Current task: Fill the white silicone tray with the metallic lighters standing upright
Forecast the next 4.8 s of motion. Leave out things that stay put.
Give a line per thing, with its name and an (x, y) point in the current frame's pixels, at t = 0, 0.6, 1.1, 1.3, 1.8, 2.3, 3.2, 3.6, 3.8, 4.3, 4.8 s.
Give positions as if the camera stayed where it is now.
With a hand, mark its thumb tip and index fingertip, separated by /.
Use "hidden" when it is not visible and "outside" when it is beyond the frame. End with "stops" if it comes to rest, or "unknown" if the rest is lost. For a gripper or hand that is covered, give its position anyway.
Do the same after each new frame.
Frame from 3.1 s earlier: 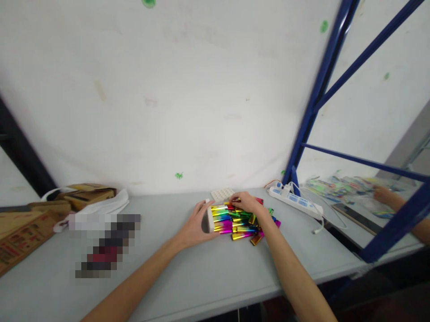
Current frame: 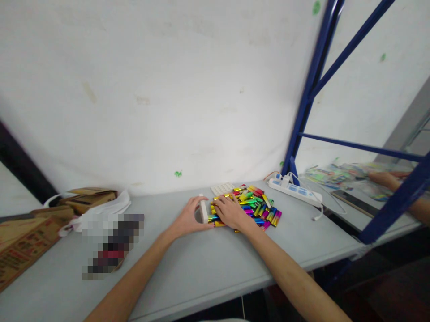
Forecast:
white silicone tray section: (204, 212) (199, 211) (202, 209) (204, 211) (203, 209) (189, 203) (196, 197) (203, 190) (203, 190) (193, 199) (180, 223)
white silicone tray section: (222, 190) (222, 190) (222, 190) (222, 190) (222, 190) (222, 190) (220, 191) (220, 190) (222, 186) (214, 184) (186, 206)
bunch of metallic lighters: (218, 213) (216, 215) (217, 213) (219, 215) (220, 216) (219, 217) (225, 220) stops
left hand: (213, 225)/(209, 201) (208, 226)/(205, 202) (212, 224)/(207, 198) (213, 223)/(208, 199) (212, 223)/(207, 199) (195, 213)/(189, 198) (201, 202)/(197, 197) (206, 189)/(204, 193) (207, 190)/(205, 187) (189, 205)/(193, 200) (177, 230)/(178, 214)
right hand: (215, 208)/(213, 206) (212, 214)/(213, 213) (209, 218)/(207, 213) (208, 218)/(207, 212) (207, 222)/(207, 218) (209, 219)/(206, 214) (231, 186)/(232, 187) (232, 188)/(234, 187) (232, 186)/(233, 186) (224, 185)/(227, 185) (199, 202)/(200, 199)

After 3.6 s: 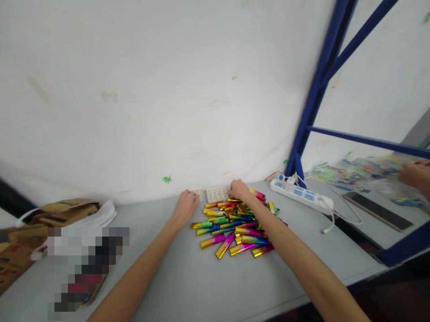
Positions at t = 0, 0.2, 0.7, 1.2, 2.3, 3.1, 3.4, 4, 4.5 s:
white silicone tray section: (197, 195) (197, 195) (185, 207) (167, 239) (185, 229) (191, 234) stops
white silicone tray section: (217, 194) (218, 190) (209, 189) (177, 215) (183, 213) (189, 215) stops
left hand: (200, 195)/(199, 198) (201, 196)/(200, 191) (181, 214)/(186, 207) (165, 246)/(168, 227) (180, 240)/(180, 217) (179, 224)/(180, 225) (179, 223)/(180, 226) (178, 224)/(172, 234) (179, 225)/(170, 235)
right hand: (230, 192)/(232, 189) (230, 189)/(232, 188) (221, 188)/(224, 189) (192, 209)/(194, 206) (200, 216)/(199, 217) (204, 219)/(204, 219) stops

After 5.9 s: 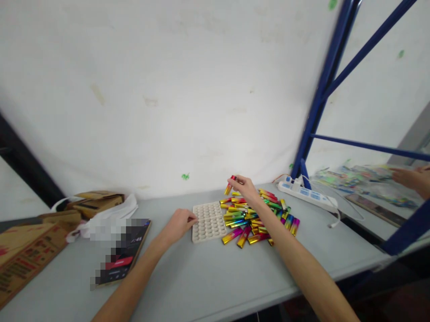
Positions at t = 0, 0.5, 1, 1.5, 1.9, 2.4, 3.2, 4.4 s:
red and gold lighter: (230, 185) (223, 198) (222, 200) (216, 198) (195, 201) stops
silver and gold lighter: hidden hidden hidden hidden hidden hidden (247, 198) (233, 191)
right hand: (230, 179)/(230, 184) (223, 186)/(221, 202) (220, 195)/(224, 205) (213, 193)/(211, 195) (193, 200)/(195, 198) (204, 199)/(201, 195) (248, 205)/(245, 204) (238, 183)/(237, 185)

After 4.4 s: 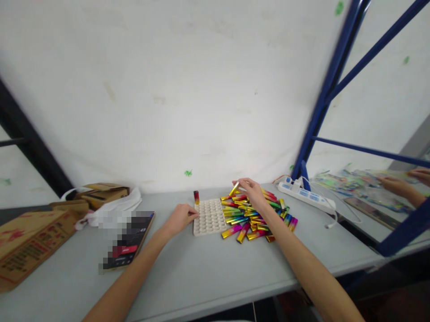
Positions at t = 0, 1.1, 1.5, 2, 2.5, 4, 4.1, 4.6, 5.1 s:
silver and gold lighter: (234, 189) (213, 198) (211, 197) (206, 193) (202, 197) stops
green and gold lighter: hidden hidden hidden hidden hidden hidden hidden (263, 196) (254, 182)
left hand: (200, 216)/(193, 224) (200, 216)/(193, 224) (200, 216)/(193, 225) (200, 216)/(192, 225) (199, 216)/(194, 225) (201, 215)/(199, 219) stops
right hand: (240, 181)/(238, 183) (214, 192)/(216, 201) (212, 187)/(208, 201) (205, 191)/(205, 190) (201, 199)/(200, 196) (266, 204)/(263, 201) (265, 204)/(263, 203) (264, 203)/(263, 202) (254, 175)/(249, 177)

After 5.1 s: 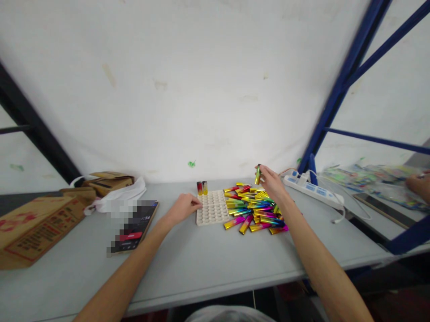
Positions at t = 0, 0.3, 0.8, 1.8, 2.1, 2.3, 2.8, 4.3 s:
green and gold lighter: (258, 174) (227, 174) (225, 187) (217, 190) (213, 184) (211, 187) stops
right hand: (259, 167)/(254, 169) (228, 165)/(224, 170) (217, 182)/(224, 194) (214, 186)/(219, 192) (212, 184)/(216, 187) (211, 188)/(214, 189) (225, 183)/(223, 180) (247, 212)/(244, 210)

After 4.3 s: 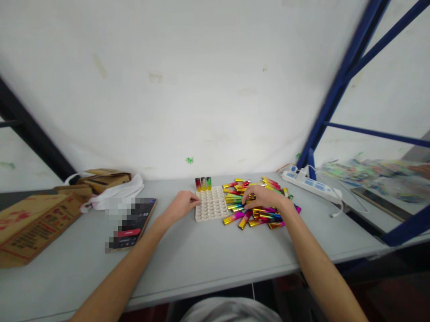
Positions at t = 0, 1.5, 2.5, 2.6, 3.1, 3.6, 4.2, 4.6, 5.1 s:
blue and gold lighter: (246, 204) (226, 176) (222, 182) (221, 182) (219, 182) (214, 183) stops
right hand: (245, 208)/(243, 206) (219, 171)/(221, 180) (218, 181)/(218, 186) (218, 182)/(218, 186) (217, 184)/(219, 185) (213, 185)/(215, 184) (249, 181)/(247, 187) (243, 192)/(240, 190) (238, 215)/(235, 210)

